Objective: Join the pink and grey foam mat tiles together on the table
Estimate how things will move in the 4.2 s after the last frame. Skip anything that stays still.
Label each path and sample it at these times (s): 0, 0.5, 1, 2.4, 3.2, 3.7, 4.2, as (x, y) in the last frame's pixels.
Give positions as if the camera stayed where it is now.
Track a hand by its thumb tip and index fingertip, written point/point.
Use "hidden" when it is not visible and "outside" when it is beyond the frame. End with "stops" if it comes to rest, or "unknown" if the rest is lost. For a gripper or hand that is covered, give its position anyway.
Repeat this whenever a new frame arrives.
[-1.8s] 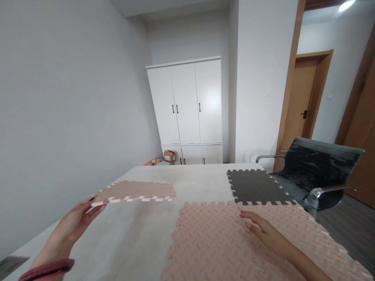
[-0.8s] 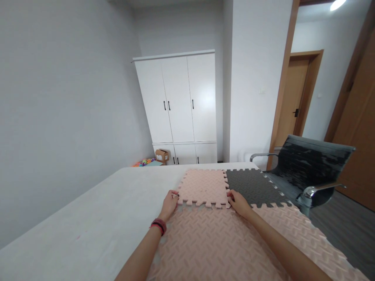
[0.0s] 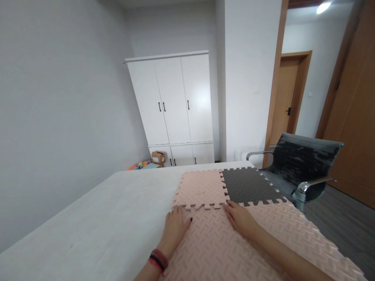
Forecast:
left hand: (188, 219)/(183, 208) (187, 219)/(182, 210) (187, 219)/(184, 210) (202, 219)/(200, 213) (209, 216)/(210, 215) (196, 187)/(192, 181) (185, 184)/(179, 185)
right hand: (228, 213)/(223, 207) (228, 214)/(223, 209) (230, 216)/(225, 207) (228, 214)/(225, 208) (226, 198)/(222, 193) (264, 183)/(266, 180) (271, 186)/(272, 186)

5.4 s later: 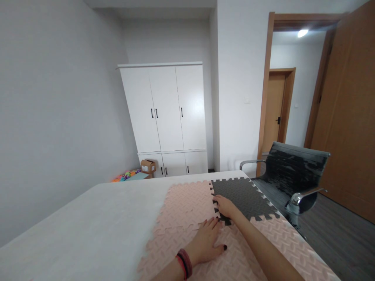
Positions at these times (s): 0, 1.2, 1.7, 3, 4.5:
left hand: (225, 250)/(224, 224) (217, 213)/(214, 211) (215, 211)/(212, 211) (210, 204)/(211, 204) (209, 186)/(208, 180)
right hand: (219, 203)/(212, 200) (210, 197)/(211, 194) (210, 192)/(211, 189) (208, 183)/(208, 181) (252, 186)/(251, 183)

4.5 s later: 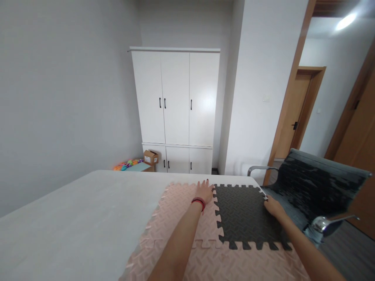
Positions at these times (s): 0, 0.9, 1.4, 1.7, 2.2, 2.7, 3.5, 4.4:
pink foam mat tile: (182, 267) outside outside outside outside stops
pink foam mat tile: (267, 266) outside outside outside outside stops
dark grey foam mat tile: (246, 213) (248, 212) (249, 214) (251, 215) (257, 221) stops
left hand: (214, 194)/(214, 186) (178, 208)/(175, 203) (155, 225)/(155, 219) (154, 228)/(156, 217) (206, 267)/(214, 263) (214, 278)/(215, 273) outside/(218, 276) outside
right hand: (267, 202)/(266, 197) (297, 230)/(295, 225) (308, 245)/(301, 235) (310, 245)/(301, 237) outside/(247, 270) outside outside outside

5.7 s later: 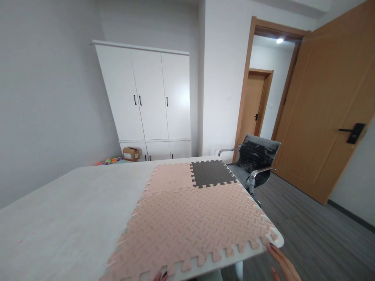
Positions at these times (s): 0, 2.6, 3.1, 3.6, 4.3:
right hand: (272, 267)/(268, 248) (184, 205)/(183, 200) (175, 195)/(177, 191) (172, 196)/(174, 193) (164, 195)/(167, 193)

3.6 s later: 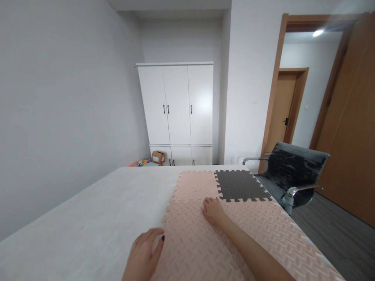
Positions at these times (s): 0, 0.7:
left hand: (163, 240)/(165, 234) (185, 205)/(182, 206)
right hand: (203, 208)/(204, 204) (195, 205)/(197, 203)

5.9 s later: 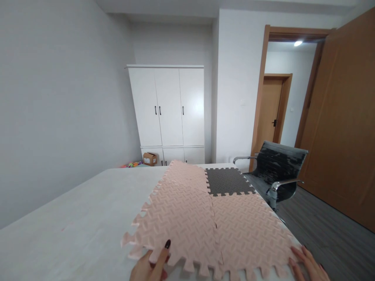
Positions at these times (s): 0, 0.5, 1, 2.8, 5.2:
pink foam mat tile: (185, 176) (187, 181) (184, 182) (181, 169) (168, 175)
pink foam mat tile: (178, 218) (179, 218) (177, 223) (142, 171) (132, 219)
left hand: (171, 244)/(164, 248) (162, 243)/(161, 250) (172, 246)/(169, 260) (128, 173)/(130, 171) unknown

